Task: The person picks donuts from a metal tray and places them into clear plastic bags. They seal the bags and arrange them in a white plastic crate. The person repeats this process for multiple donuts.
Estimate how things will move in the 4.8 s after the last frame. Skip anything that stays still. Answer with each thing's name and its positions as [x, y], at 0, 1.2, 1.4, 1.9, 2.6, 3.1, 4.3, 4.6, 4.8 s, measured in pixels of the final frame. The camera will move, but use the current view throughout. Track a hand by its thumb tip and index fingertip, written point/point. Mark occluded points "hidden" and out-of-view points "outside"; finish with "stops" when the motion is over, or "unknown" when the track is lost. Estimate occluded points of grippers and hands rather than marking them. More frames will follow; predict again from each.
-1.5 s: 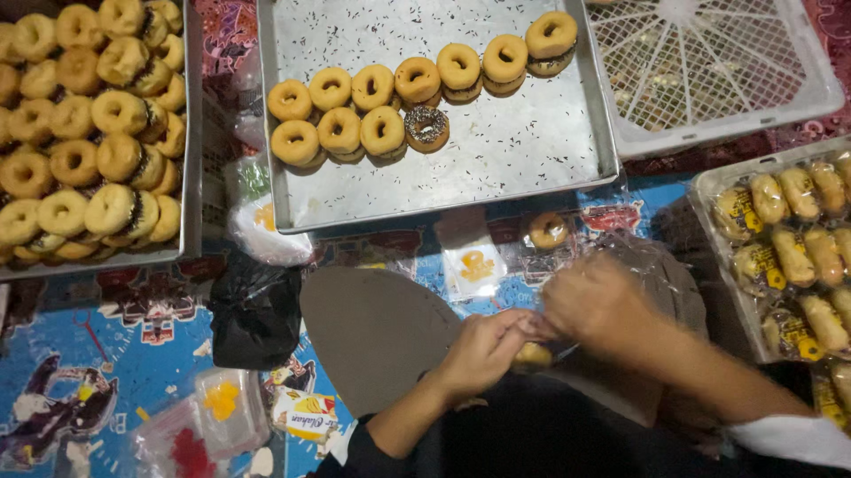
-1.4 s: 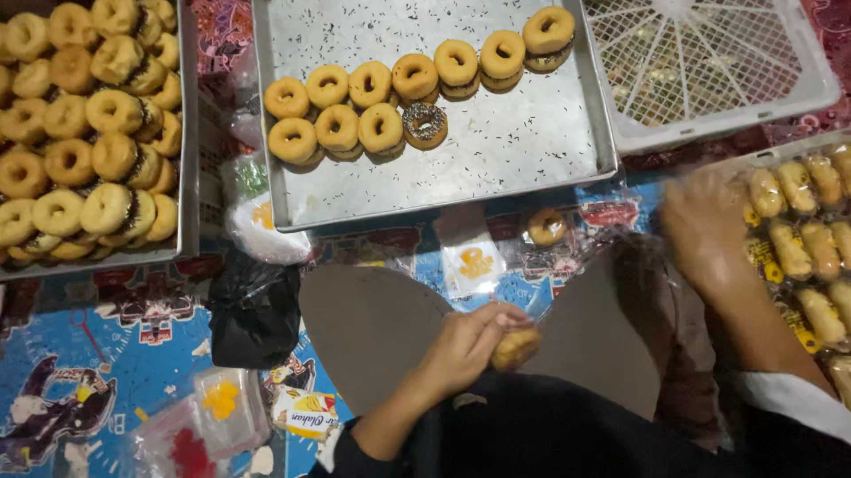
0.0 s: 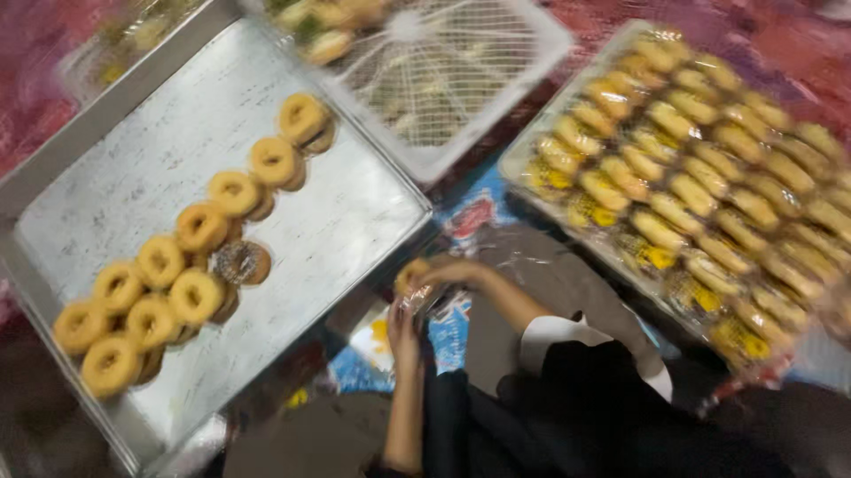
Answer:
bagged donut with yellow label: [416, 279] [618, 80] [609, 72] [620, 51] outside outside hidden hidden hidden
bagged donut with yellow label: [418, 295] [585, 109] [586, 104] [573, 102] [580, 110] [588, 106] hidden hidden hidden
clear plastic bag with yellow label: hidden hidden hidden hidden hidden hidden [356, 367] [272, 431] [239, 410]
left hand: [404, 304]/[399, 291] [608, 116]/[561, 68] [600, 119]/[568, 63] [584, 109]/[561, 60] [588, 117]/[570, 89] [593, 126]/[571, 87] [351, 359]/[338, 356] [246, 435]/[265, 402] [219, 426]/[239, 378]
right hand: [411, 285]/[408, 279] [612, 69]/[596, 58] [612, 60]/[606, 53] [597, 98]/[613, 29] [610, 106]/[627, 68] [602, 52]/outside [360, 357]/[351, 337] [286, 404]/[279, 375] [217, 322]/[177, 246]

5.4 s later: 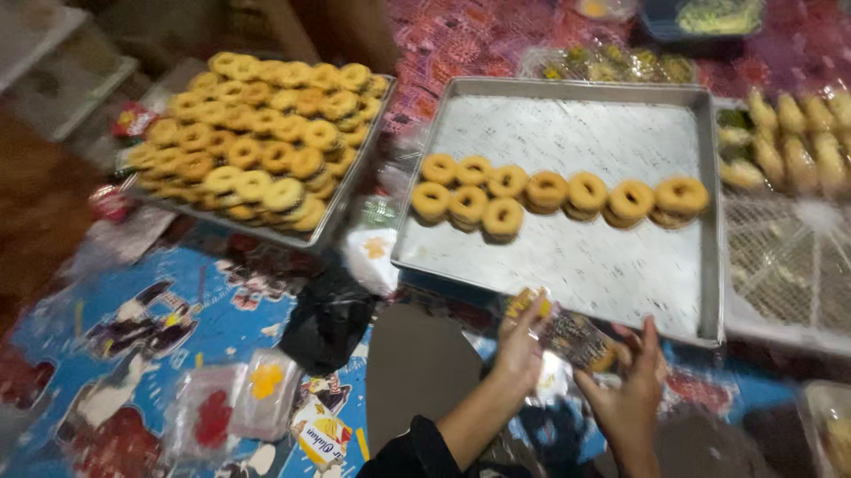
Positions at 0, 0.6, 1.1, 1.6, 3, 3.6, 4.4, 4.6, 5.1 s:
chocolate sprinkle donut: [580, 341] [552, 355] hidden hidden [615, 357] stops
golden donut with sprinkled side: [501, 216] [501, 216] [501, 216] [501, 216] [501, 216] [501, 216] [564, 356] [580, 357] [583, 416]
clear plastic bag with yellow label: [531, 309] [546, 347] hidden hidden hidden hidden hidden hidden hidden
clear plastic bag with yellow label: hidden hidden hidden hidden [525, 360] [432, 304] [557, 320] [569, 330] hidden
left hand: [536, 303]/[536, 292] [555, 341]/[549, 331] [564, 429]/[574, 428] [571, 434]/[581, 431] [520, 370]/[508, 339] [428, 298]/[449, 299] [569, 329]/[571, 311] [581, 339]/[584, 325] [577, 390]/[586, 392]
right hand: [575, 372]/[648, 318] [585, 375]/[603, 352] [596, 407]/[578, 378] [608, 420]/[587, 384] [546, 338]/[550, 329] [519, 300]/[507, 299] [585, 368]/[581, 345] [591, 370]/[607, 344] [612, 400]/[607, 373]

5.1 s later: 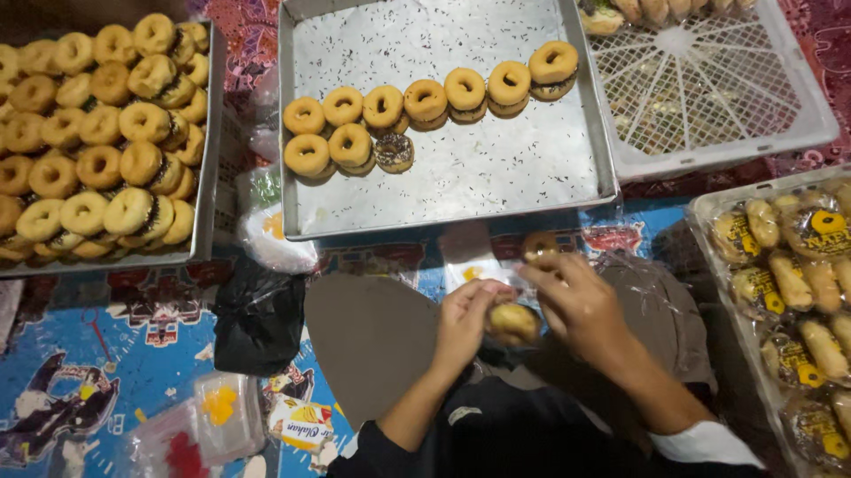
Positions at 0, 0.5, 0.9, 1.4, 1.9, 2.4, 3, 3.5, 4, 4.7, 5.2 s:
golden donut with sprinkled side: [512, 323] [510, 350] [376, 297] [541, 241] [554, 237] stops
chocolate sprinkle donut: [394, 151] [394, 151] [394, 151] [394, 151] [394, 151] [392, 152] [486, 252] [528, 253] [532, 259] [542, 307] [544, 352]
clear plastic bag with yellow label: hidden hidden hidden hidden [470, 284] [352, 241] [439, 229] [462, 224] [492, 234] hidden hidden
left hand: [501, 299]/[510, 297] [485, 343]/[517, 312] [363, 335]/[362, 336] [471, 283]/[452, 254] [463, 279]/[445, 256] [337, 245]/[357, 229] [442, 224]/[443, 208] [481, 231]/[488, 210] [492, 240]/[527, 229] [520, 272]/[533, 271] [542, 359]/[540, 358]
right hand: [531, 299]/[519, 277] [512, 362]/[510, 355] [407, 315]/[407, 309] [537, 242]/[557, 241] [465, 260]/[464, 251] [395, 182]/[403, 112] [494, 279]/[550, 208] [532, 281]/[607, 217] [529, 276]/[602, 220] [575, 274]/[565, 253] [553, 366]/[539, 343]

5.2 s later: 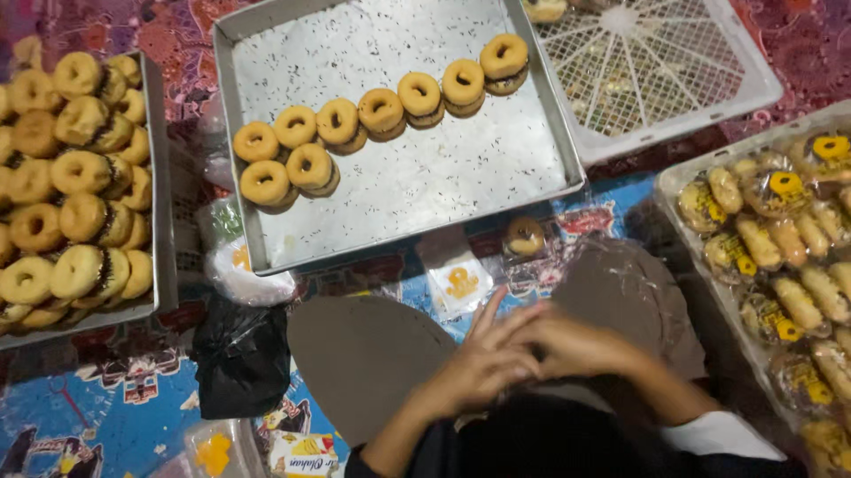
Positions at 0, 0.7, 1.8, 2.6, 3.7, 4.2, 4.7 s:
golden donut with sprinkled side: [525, 238] [525, 238] [796, 236] [836, 226] hidden hidden hidden
chocolate sprinkle donut: [529, 356] [406, 342] [816, 234] outside hidden hidden hidden
clear plastic bag with yellow label: hidden hidden hidden hidden [459, 303] [463, 302] [305, 289]
left hand: [523, 370]/[522, 368] [401, 365]/[396, 357] [773, 265]/[765, 231] [813, 273]/outside [459, 304]/[430, 266] [458, 310]/[441, 291] [280, 287]/[300, 267]
right hand: [541, 367]/[525, 345] [429, 335]/[423, 331] outside/[831, 205] outside [425, 270]/[421, 253] [431, 288]/[433, 275] [358, 263]/[358, 257]

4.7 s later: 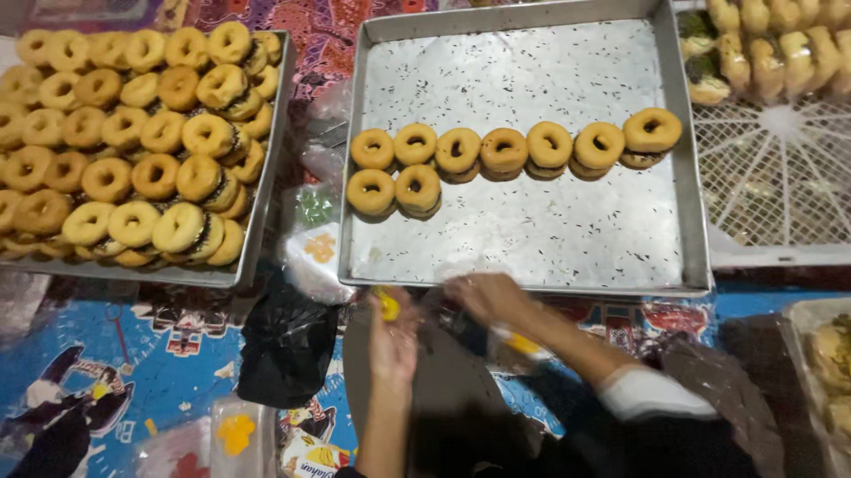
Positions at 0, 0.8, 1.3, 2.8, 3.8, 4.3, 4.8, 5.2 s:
golden donut with sprinkled side: [418, 187] [558, 350] [572, 348] [419, 415] [590, 317] stops
golden donut with sprinkled side: [652, 130] [652, 130] [652, 130] [652, 130] [652, 130] [652, 130] [599, 359] [593, 356]
clear plastic bag with yellow label: [390, 307] [539, 300] [579, 342] hidden hidden hidden hidden hidden
clear plastic bag with yellow label: hidden hidden hidden hidden [523, 341] [466, 315] [549, 275] [567, 319]
left hand: [369, 299]/[389, 284] [545, 304]/[542, 276] [579, 364]/[533, 309] [410, 444]/[404, 437] [519, 345]/[498, 321] [456, 302]/[483, 304] [531, 262]/[560, 260] [594, 329]/[595, 308]
right hand: [448, 299]/[447, 291] [580, 348]/[558, 332] [618, 384]/[614, 371] [444, 414]/[443, 418] [509, 308]/[508, 297] [626, 232]/[613, 210] [634, 344]/[608, 322] [624, 371]/[624, 337]

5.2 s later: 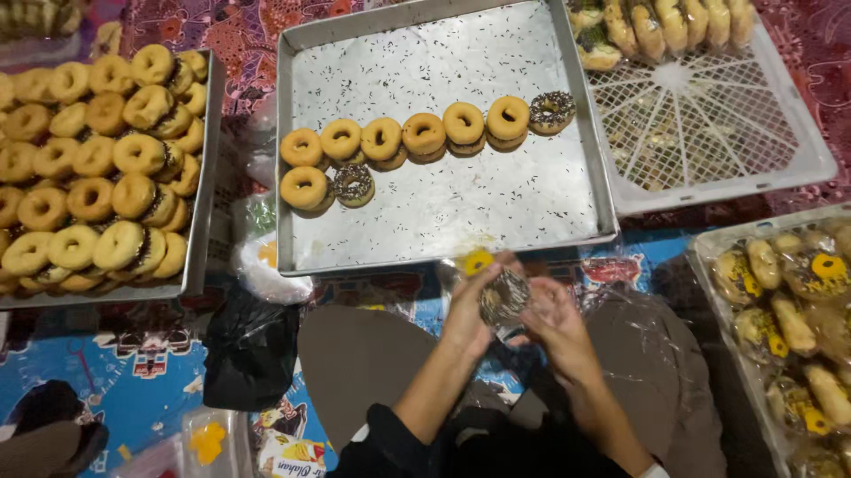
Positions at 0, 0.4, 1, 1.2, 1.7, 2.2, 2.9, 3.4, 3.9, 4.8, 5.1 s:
golden donut with sprinkled side: [504, 296] [510, 333] [501, 409] [463, 414] [420, 375] [531, 279] stops
golden donut with sprinkled side: [463, 123] [463, 123] [463, 123] [463, 123] [463, 123] [463, 123] [456, 125] [485, 302] [490, 297] [472, 420] [360, 349]
clear plastic bag with yellow label: hidden hidden hidden hidden hidden [465, 325] [368, 296] [453, 247] [485, 288] hidden hidden
left hand: [498, 270]/[503, 254] [492, 315]/[478, 291] [484, 394]/[501, 390] [436, 359]/[450, 355] [409, 404]/[407, 392] [466, 331]/[444, 306] [360, 293]/[382, 284] [436, 236]/[453, 224] [477, 299]/[466, 280] [426, 376]/[456, 355] [356, 385]/[353, 382]
right hand: [528, 303]/[529, 275] [530, 319]/[523, 305] [505, 425]/[492, 396] [466, 369]/[459, 362] [424, 374]/[423, 358] [456, 298]/[459, 294] [440, 178]/[459, 139] [505, 294]/[490, 258] [513, 321]/[509, 296] [464, 390]/[461, 388] [406, 360]/[404, 352]

